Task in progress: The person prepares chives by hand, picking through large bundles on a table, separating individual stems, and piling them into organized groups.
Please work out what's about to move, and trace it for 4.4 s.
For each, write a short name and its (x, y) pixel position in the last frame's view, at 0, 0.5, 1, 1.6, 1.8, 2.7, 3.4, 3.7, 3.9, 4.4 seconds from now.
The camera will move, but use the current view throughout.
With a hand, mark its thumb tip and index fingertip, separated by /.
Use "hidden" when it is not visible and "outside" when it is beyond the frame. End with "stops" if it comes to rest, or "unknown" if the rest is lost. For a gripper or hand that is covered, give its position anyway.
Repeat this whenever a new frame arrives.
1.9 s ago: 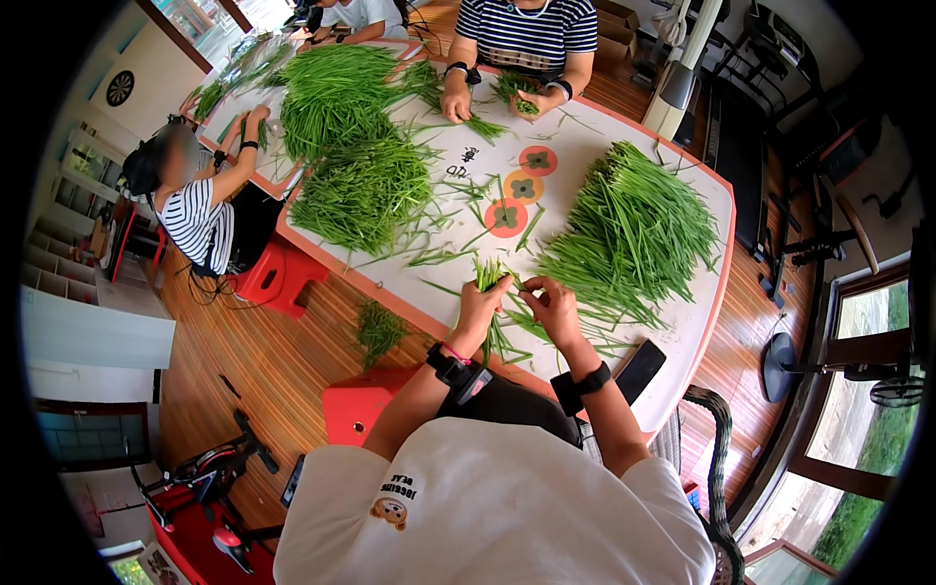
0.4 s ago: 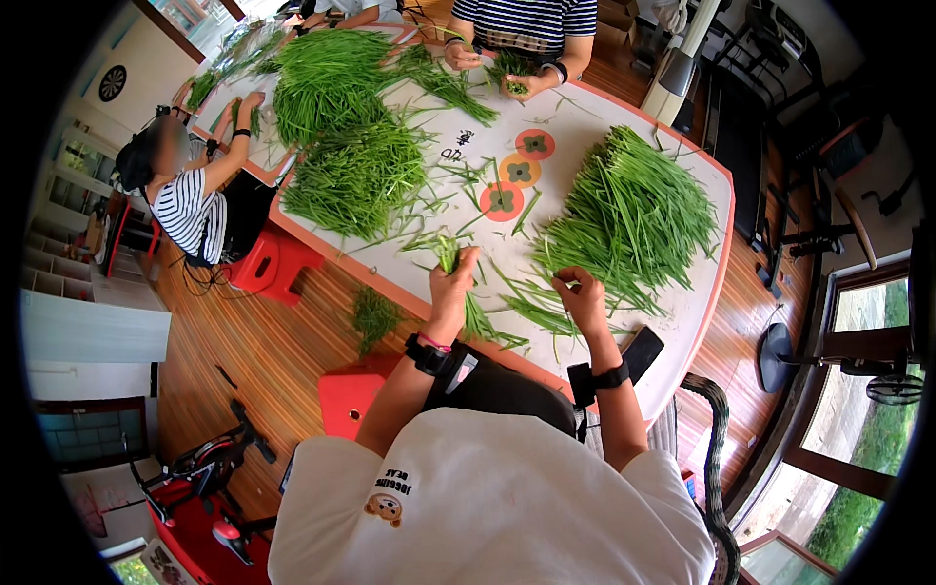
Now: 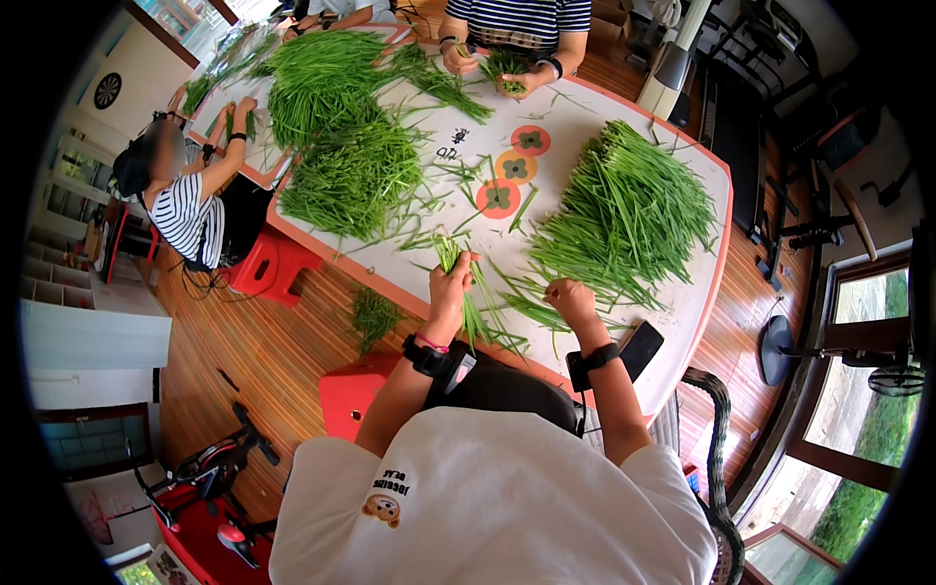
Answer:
bunch of green chives: (461, 287) (453, 286) (462, 293) (485, 296) (475, 290) (461, 270) (484, 281) (471, 280) (463, 286) (475, 284)
left hand: (467, 252)/(478, 260) (455, 255)/(467, 262) (465, 259)/(476, 266) (502, 263)/(512, 270) (485, 252)/(494, 261) (474, 255)/(480, 260) (503, 270)/(512, 271) (486, 262)/(493, 268) (471, 256)/(480, 265) (493, 263)/(498, 275)
right hand: (545, 297)/(548, 291) (550, 297)/(552, 290) (553, 292)/(553, 283) (526, 299)/(526, 295) (536, 284)/(533, 284) (555, 288)/(558, 286) (521, 288)/(526, 284) (527, 285)/(536, 286) (530, 291)/(542, 290) (511, 289)/(517, 285)

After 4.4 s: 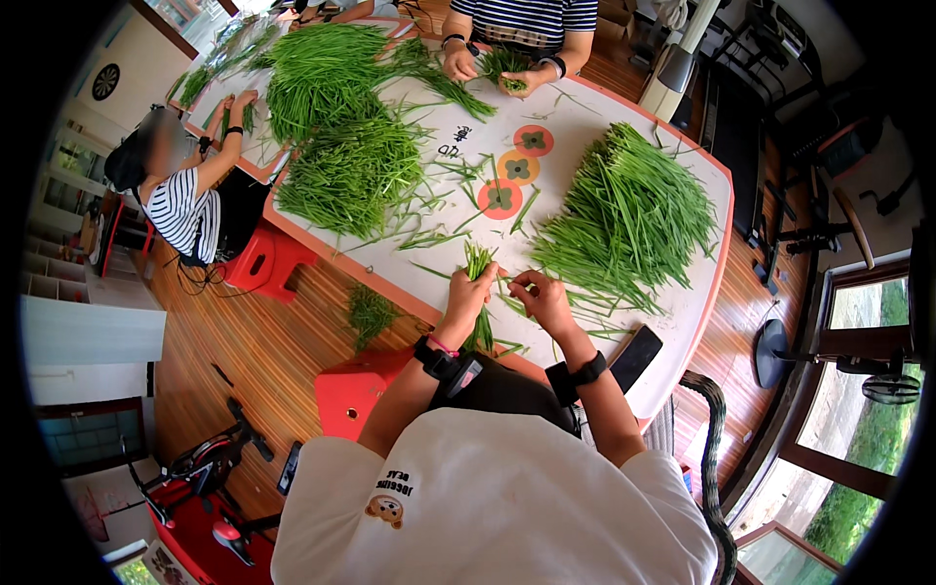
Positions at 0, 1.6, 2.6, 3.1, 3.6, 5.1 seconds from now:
bunch of green chives: (477, 287) (463, 282) (458, 279) (455, 285) (456, 293) (473, 292)
left hand: (495, 266)/(500, 278) (475, 257)/(485, 261) (475, 262)/(482, 266) (465, 253)/(473, 261) (477, 267)/(481, 272) (488, 266)/(493, 272)
right hand: (513, 291)/(518, 287) (530, 301)/(531, 293) (537, 291)/(541, 290) (530, 307)/(534, 301) (536, 296)/(539, 293) (518, 297)/(520, 294)

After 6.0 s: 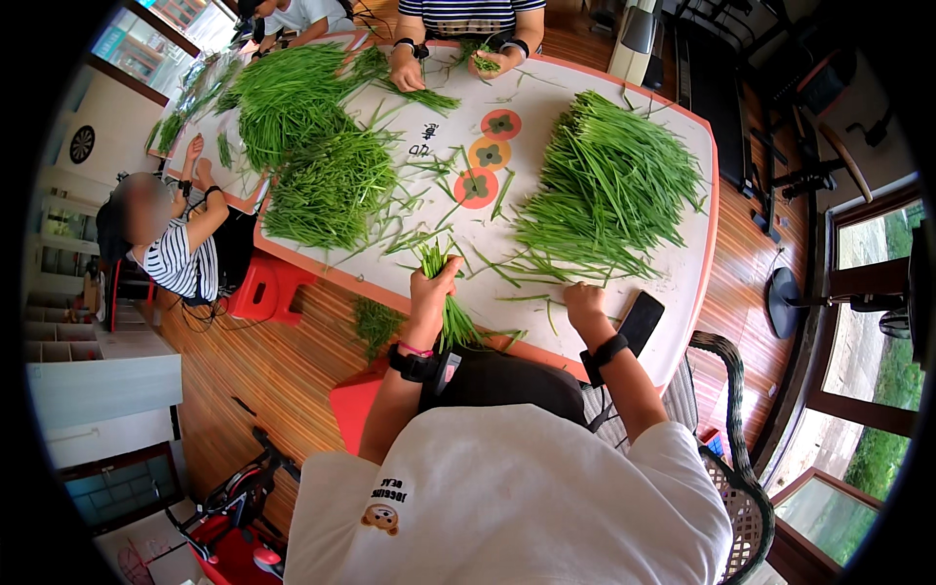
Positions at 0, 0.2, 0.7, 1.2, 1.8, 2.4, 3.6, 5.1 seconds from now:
bunch of green chives: (445, 295) (447, 293) (445, 289) (455, 291) (379, 323) (237, 216) hidden hidden
left hand: (460, 259)/(459, 264) (464, 262)/(465, 265) (452, 255)/(460, 265) (476, 263)/(476, 265) (367, 292)/(380, 296) (247, 202)/(237, 196) (335, 188)/(319, 163) (384, 294)/(369, 266)
right hand: (570, 293)/(571, 281) (560, 292)/(561, 286) (520, 276)/(522, 272) (500, 275)/(506, 268) (502, 301)/(501, 299) (457, 254)/(458, 249) (450, 300)/(462, 293) (619, 167)/(617, 119)

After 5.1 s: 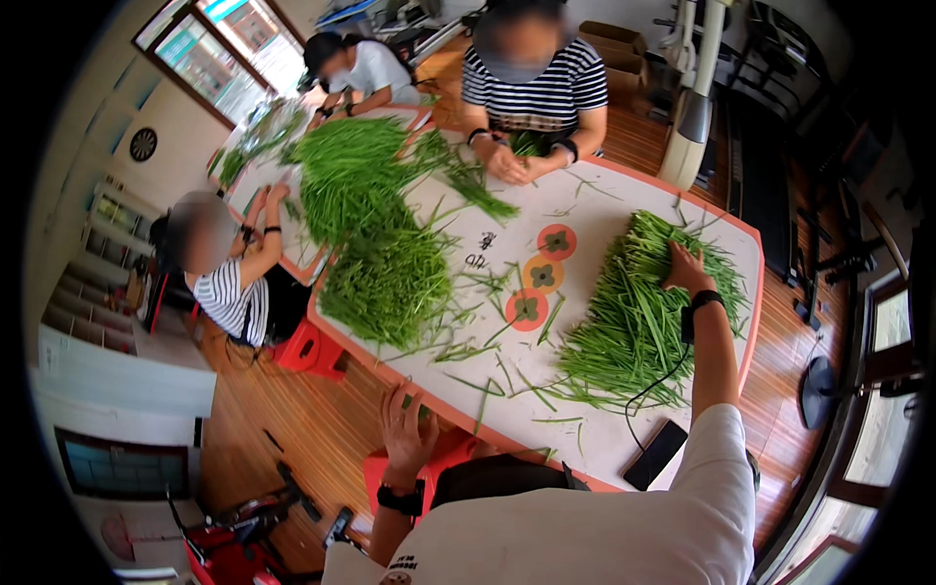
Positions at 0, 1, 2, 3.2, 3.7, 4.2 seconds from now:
small bunch of green chives: hidden hidden hidden hidden (589, 388) (537, 399)
left hand: (431, 416)/(420, 393) (444, 412)/(443, 395) outside outside (497, 384)/(500, 378) (525, 385)/(537, 379)
right hand: (667, 290)/(671, 239) (599, 391)/(610, 354) (601, 402)/(619, 379) (596, 379)/(595, 375) (587, 385)/(590, 381) (546, 405)/(548, 399)

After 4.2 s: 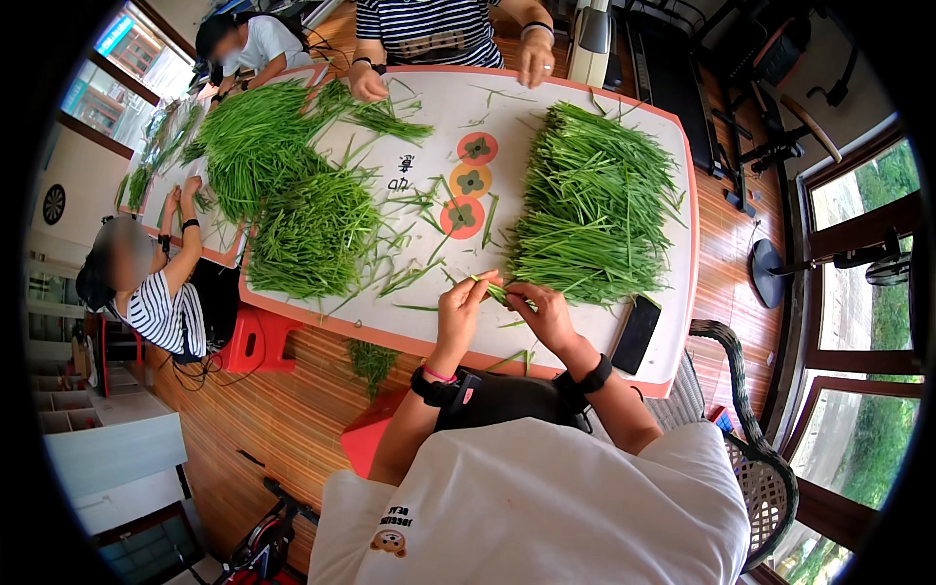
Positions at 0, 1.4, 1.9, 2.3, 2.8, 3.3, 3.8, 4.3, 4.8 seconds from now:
small bunch of green chives: (500, 294) (483, 305) (433, 329) (450, 300) (467, 290) (475, 290) (467, 292) (451, 294) (464, 301)
left hand: (484, 281)/(495, 273) (480, 286)/(484, 278) (419, 285)/(434, 301) (476, 289)/(477, 287) (489, 278)/(491, 277) (486, 280)/(483, 276) (485, 276)/(485, 278) (450, 267)/(467, 276) (484, 282)/(483, 283)
right hand: (511, 298)/(512, 292) (481, 302)/(489, 290) (542, 276)/(539, 267) (536, 269)/(536, 263) (493, 295)/(499, 288) (494, 286)/(489, 288) (496, 287)/(489, 294) (497, 286)/(489, 290) (492, 291)/(482, 298)

